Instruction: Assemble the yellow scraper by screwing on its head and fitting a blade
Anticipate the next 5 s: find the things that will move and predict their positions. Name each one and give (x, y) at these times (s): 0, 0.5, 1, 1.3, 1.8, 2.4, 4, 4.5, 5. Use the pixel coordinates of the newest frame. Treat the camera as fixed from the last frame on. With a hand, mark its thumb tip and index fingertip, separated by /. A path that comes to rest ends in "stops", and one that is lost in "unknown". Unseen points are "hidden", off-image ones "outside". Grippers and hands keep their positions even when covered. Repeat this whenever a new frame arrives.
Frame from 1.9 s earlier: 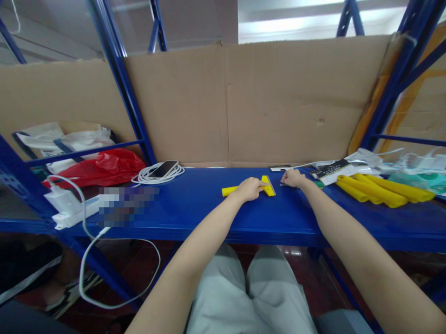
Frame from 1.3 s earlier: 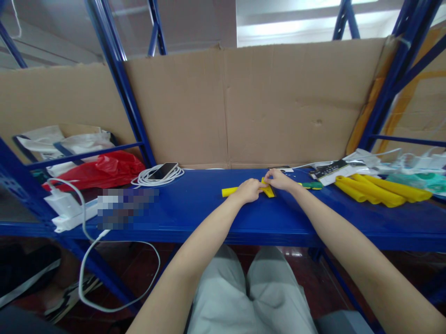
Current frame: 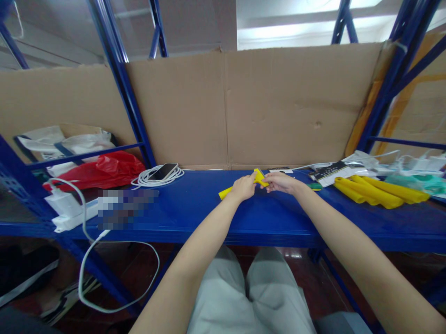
left hand: (254, 184)/(256, 172) (250, 185)/(255, 175) (248, 173)/(253, 170) (250, 182)/(251, 179) (253, 186)/(255, 183) stops
right hand: (260, 182)/(262, 181) (262, 179)/(260, 181) (296, 181)/(291, 176) (293, 182)/(291, 178) (293, 182)/(291, 180) (292, 179)/(285, 179) (292, 183)/(293, 181) (292, 184)/(293, 182) (285, 181)/(281, 181)

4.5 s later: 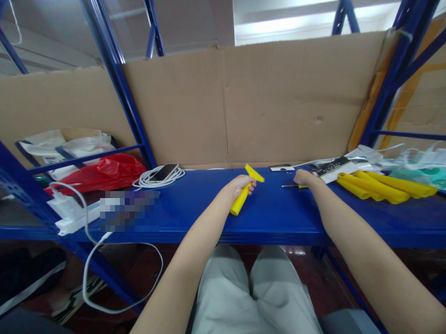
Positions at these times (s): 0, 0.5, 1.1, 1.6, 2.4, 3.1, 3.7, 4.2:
left hand: (255, 183)/(255, 180) (254, 183)/(255, 180) (256, 184)/(257, 180) (257, 184)/(259, 182) (254, 178)/(255, 176) (258, 179)/(258, 177) (245, 175)/(244, 171) (247, 175)/(246, 171)
right hand: (293, 181)/(295, 179) (287, 178)/(282, 178) (266, 177)/(264, 182) (265, 178)/(263, 184) (261, 172)/(257, 168) (262, 173)/(259, 167) (298, 176)/(297, 174) (307, 184)/(301, 181)

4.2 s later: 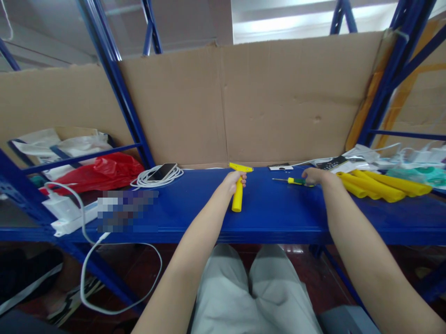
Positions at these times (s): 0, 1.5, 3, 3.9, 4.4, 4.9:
green and yellow screwdriver: (295, 181) (285, 153) (273, 157) (268, 158) stops
right hand: (305, 183)/(300, 180) (293, 141)/(297, 145) (280, 147)/(283, 150) (272, 154)/(275, 151) (275, 150)/(278, 147) (278, 146)/(275, 152)

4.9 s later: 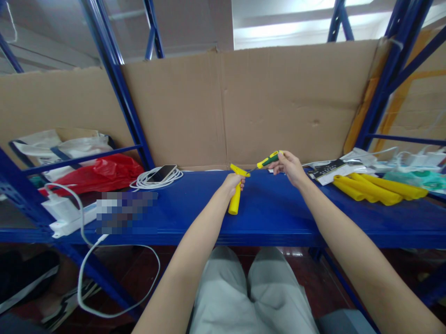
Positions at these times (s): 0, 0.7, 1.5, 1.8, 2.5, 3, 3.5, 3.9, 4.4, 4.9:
right hand: (277, 150)/(274, 155) (275, 152)/(271, 154) stops

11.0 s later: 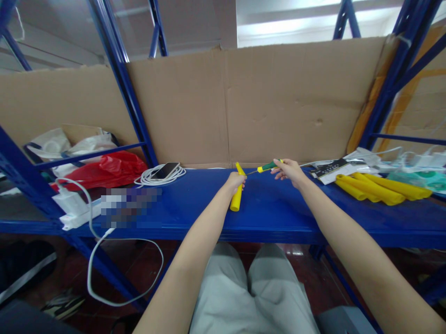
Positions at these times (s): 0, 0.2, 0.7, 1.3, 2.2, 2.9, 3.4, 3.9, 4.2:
green and yellow screwdriver: (267, 167) (268, 166) (269, 171) (271, 180) stops
left hand: (247, 178)/(246, 177) (247, 177)/(247, 175) (242, 178)/(241, 165) (248, 186)/(254, 177) (250, 183)/(260, 175) (250, 184)/(260, 177) stops
right hand: (272, 159)/(274, 165) (276, 157)/(278, 162) (273, 167)/(274, 168) (283, 182)/(275, 178) (288, 177)/(284, 172) (289, 177)/(284, 174) (288, 177)/(284, 177) (287, 179)/(285, 179) (287, 180)/(285, 181)

